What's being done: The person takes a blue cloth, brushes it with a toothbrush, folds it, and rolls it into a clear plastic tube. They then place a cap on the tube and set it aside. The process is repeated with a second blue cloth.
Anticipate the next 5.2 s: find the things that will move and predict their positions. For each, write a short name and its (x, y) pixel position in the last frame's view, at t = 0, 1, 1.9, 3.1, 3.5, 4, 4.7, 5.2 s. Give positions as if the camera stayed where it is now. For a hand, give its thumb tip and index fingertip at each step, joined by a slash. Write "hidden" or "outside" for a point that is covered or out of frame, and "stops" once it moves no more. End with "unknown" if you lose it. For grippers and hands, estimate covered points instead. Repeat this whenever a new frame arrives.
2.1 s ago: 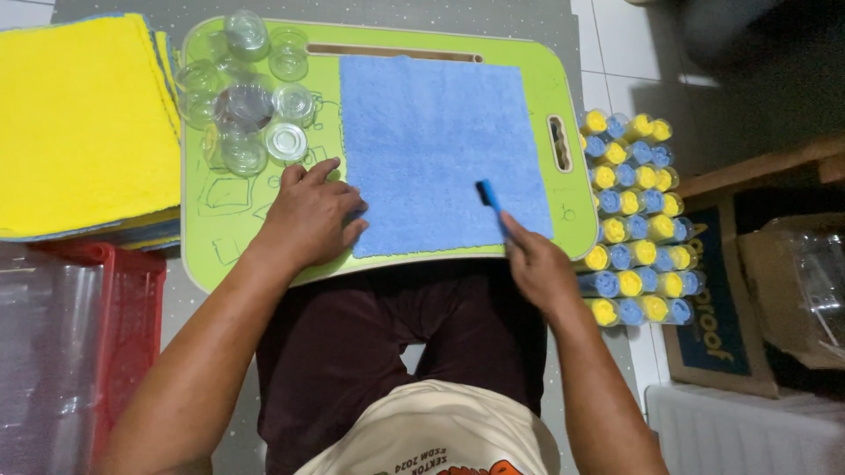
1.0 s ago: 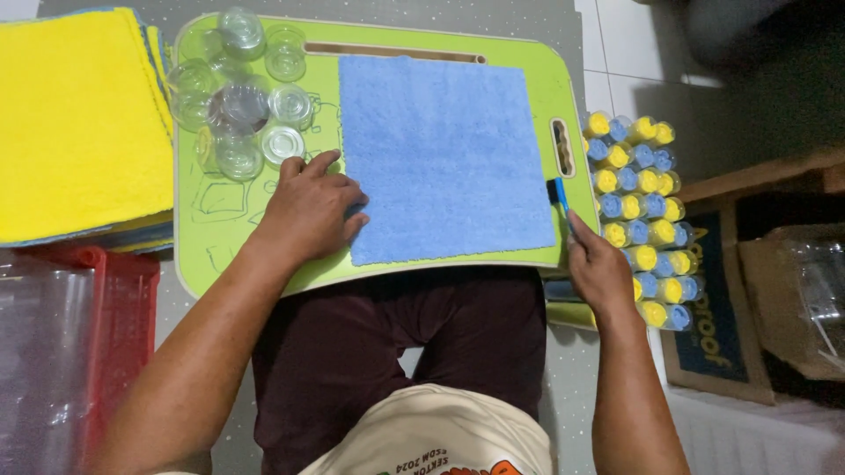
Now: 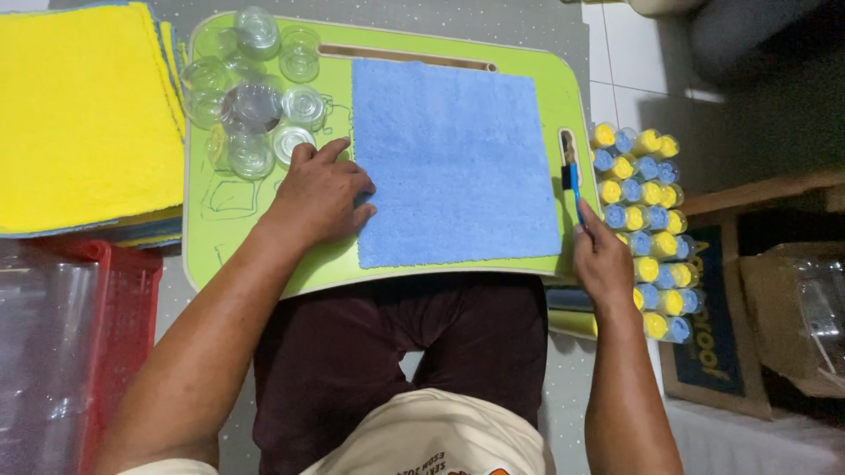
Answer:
blue toothbrush: (577, 202) (555, 178) (570, 166) (429, 148) (498, 152) (426, 129) (560, 127) (447, 118)
left hand: (370, 205)/(368, 196) (375, 193)/(371, 180) (375, 182)/(373, 169) (380, 159)/(379, 145) (376, 159)/(376, 145) (379, 147)/(378, 134) (380, 142)/(378, 131) (377, 130)/(369, 117)
right hand: (577, 231)/(576, 199) (553, 214)/(551, 180) (565, 199)/(564, 165) (451, 178)/(438, 150) (509, 182)/(499, 154) (447, 159)/(435, 130) (556, 160)/(554, 127) (464, 153)/(451, 124)

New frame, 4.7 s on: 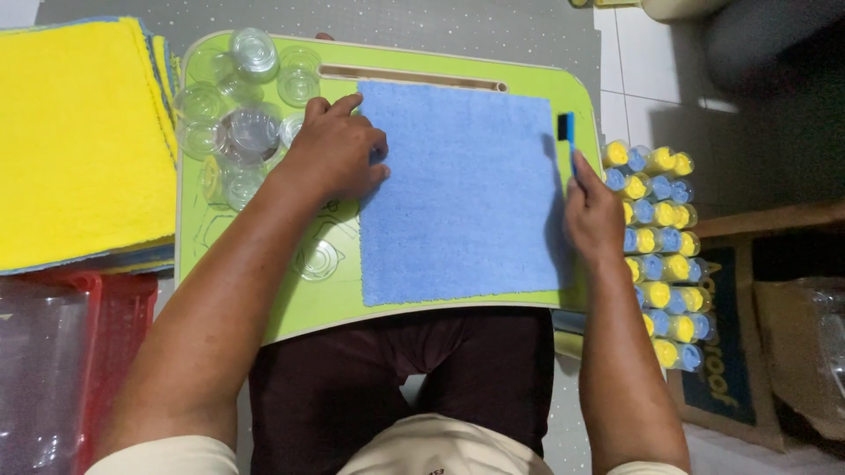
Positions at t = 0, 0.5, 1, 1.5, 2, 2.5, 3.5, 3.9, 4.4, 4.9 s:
blue toothbrush: (574, 154) (455, 143) (507, 122) (500, 122) (596, 175) (585, 244) (589, 250) stops
blue cloth: (462, 191) (462, 191) (462, 191) (462, 191) (462, 191) (462, 191) (458, 186) (454, 161) (445, 165) (447, 191)
left hand: (383, 168)/(381, 155) (380, 156)/(372, 139) (384, 143)/(378, 128) (376, 138)/(370, 121) (400, 187)/(396, 164) (394, 322)/(388, 281) (389, 230)/(374, 228) (373, 106)/(362, 111) (363, 110)/(359, 102) (455, 123)/(429, 107)
right hand: (569, 187)/(567, 152) (472, 179)/(458, 147) (515, 157)/(513, 124) (509, 148)/(502, 121) (596, 203)/(601, 173) (581, 266)/(591, 241) (581, 231)/(572, 220) (545, 121)/(540, 111) (532, 128)/(532, 120) (543, 225)/(532, 193)

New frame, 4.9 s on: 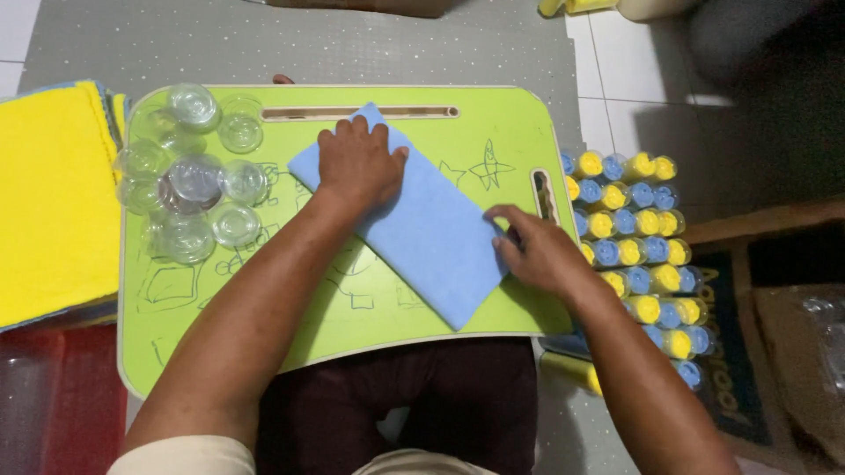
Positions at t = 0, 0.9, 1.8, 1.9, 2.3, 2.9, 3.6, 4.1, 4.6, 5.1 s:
blue cloth: (409, 218) (425, 232) (427, 225) stops
clear plastic tube: hidden hidden hidden hidden hidden hidden outside outside outside (310, 256)
left hand: (405, 150)/(381, 136) (472, 182)/(459, 141) (430, 192)/(428, 156) (427, 244)/(431, 215) (397, 358)/(419, 298) (351, 396)/(348, 357) outside outside outside (277, 265)/(244, 170)
right hand: (499, 249)/(488, 216) (431, 348)/(431, 294) (415, 357)/(414, 294) (442, 355)/(443, 293) (466, 344)/(457, 302) (394, 390)/(383, 367) outside outside (3, 412)/outside (345, 360)/(350, 307)

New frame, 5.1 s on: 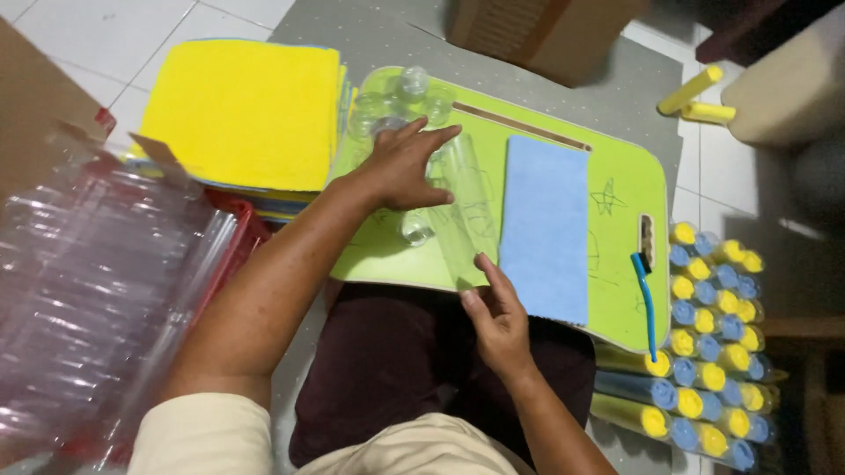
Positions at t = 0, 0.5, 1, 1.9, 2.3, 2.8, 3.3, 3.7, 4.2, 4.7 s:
blue cloth: (547, 228) (547, 228) (547, 228) (547, 211) (540, 205) (542, 204) (542, 202) (541, 204) (540, 216) (539, 213)
clear plastic tube: (465, 208) (485, 203) (505, 178) stops
left hand: (451, 201)/(456, 128) (486, 180)/(470, 141) (514, 311)/(537, 267) (539, 250)/(530, 241) (527, 200)/(515, 190) (544, 219)/(557, 201) (552, 227)/(545, 206) (553, 234)/(541, 211) (545, 238)/(547, 216) (535, 233)/(540, 216)
right hand: (468, 295)/(485, 255) (436, 297)/(459, 250) (537, 329)/(551, 289) (603, 265)/(596, 249) (582, 205)/(582, 191) (574, 208)/(579, 194) (552, 231)/(557, 204) (543, 245)/(554, 213) (558, 180)/(571, 152) (560, 185)/(559, 168)

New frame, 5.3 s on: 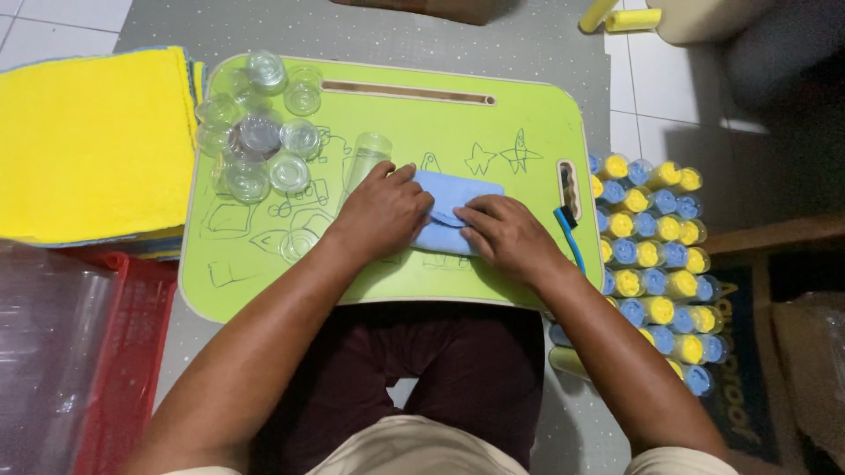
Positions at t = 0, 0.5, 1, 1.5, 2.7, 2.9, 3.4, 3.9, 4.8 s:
blue cloth: (452, 212) (450, 213) (448, 204) (450, 203) (449, 192) (443, 193) (439, 186) (436, 184) (430, 225)
left hand: (430, 218)/(424, 205) (419, 248)/(416, 225) (421, 220)/(419, 216) (421, 231)/(418, 212) (431, 196)/(425, 193) (424, 207)/(418, 197) (430, 197)/(427, 182) (429, 173)/(426, 174) (417, 232)/(422, 216)
right hand: (463, 232)/(460, 214) (454, 262)/(456, 221) (469, 220)/(464, 209) (469, 215)/(465, 208) (456, 196)/(452, 193) (456, 194)/(455, 187) (439, 199)/(445, 185) (441, 181)/(447, 183) (438, 242)/(434, 213)

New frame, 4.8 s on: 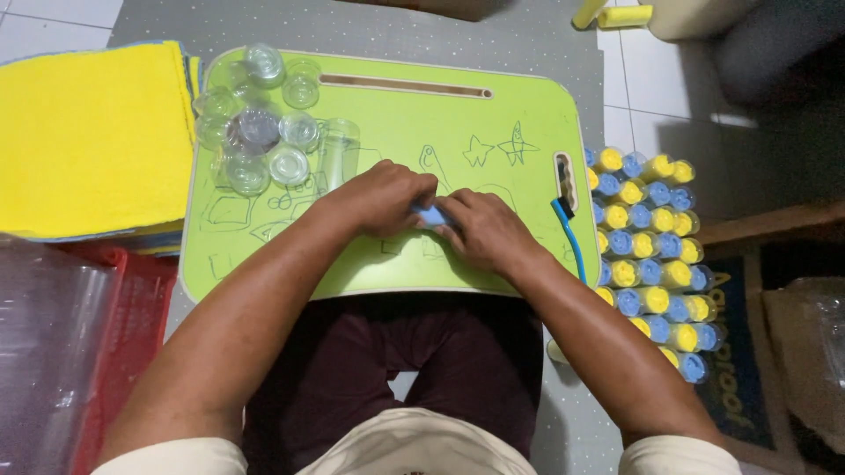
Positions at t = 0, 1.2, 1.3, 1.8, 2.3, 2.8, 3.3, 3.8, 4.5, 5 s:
blue cloth: (430, 215) (412, 272) (422, 267) (434, 248) (424, 243) (430, 242) (426, 237) (426, 229) (417, 210) (415, 202)
clear plastic tube: (339, 165) (387, 164) (386, 156) (371, 146) (364, 148) (368, 146) (384, 158) (396, 180) (394, 177) (402, 183)
left hand: (418, 222)/(423, 206) (400, 179)/(368, 153) (400, 178)/(372, 152) (395, 172)/(354, 152) (386, 167)/(341, 152) (402, 178)/(349, 148) (413, 195)/(363, 156) (426, 212)/(377, 165) (412, 192)/(386, 172) (420, 196)/(404, 183)
right hand: (439, 232)/(435, 203) (420, 288)/(414, 262) (430, 284)/(424, 255) (441, 267)/(434, 248) (434, 261)/(423, 237) (428, 254)/(434, 231) (426, 251)/(448, 211) (443, 258)/(469, 242) (438, 270)/(466, 253) (452, 259)/(458, 251)

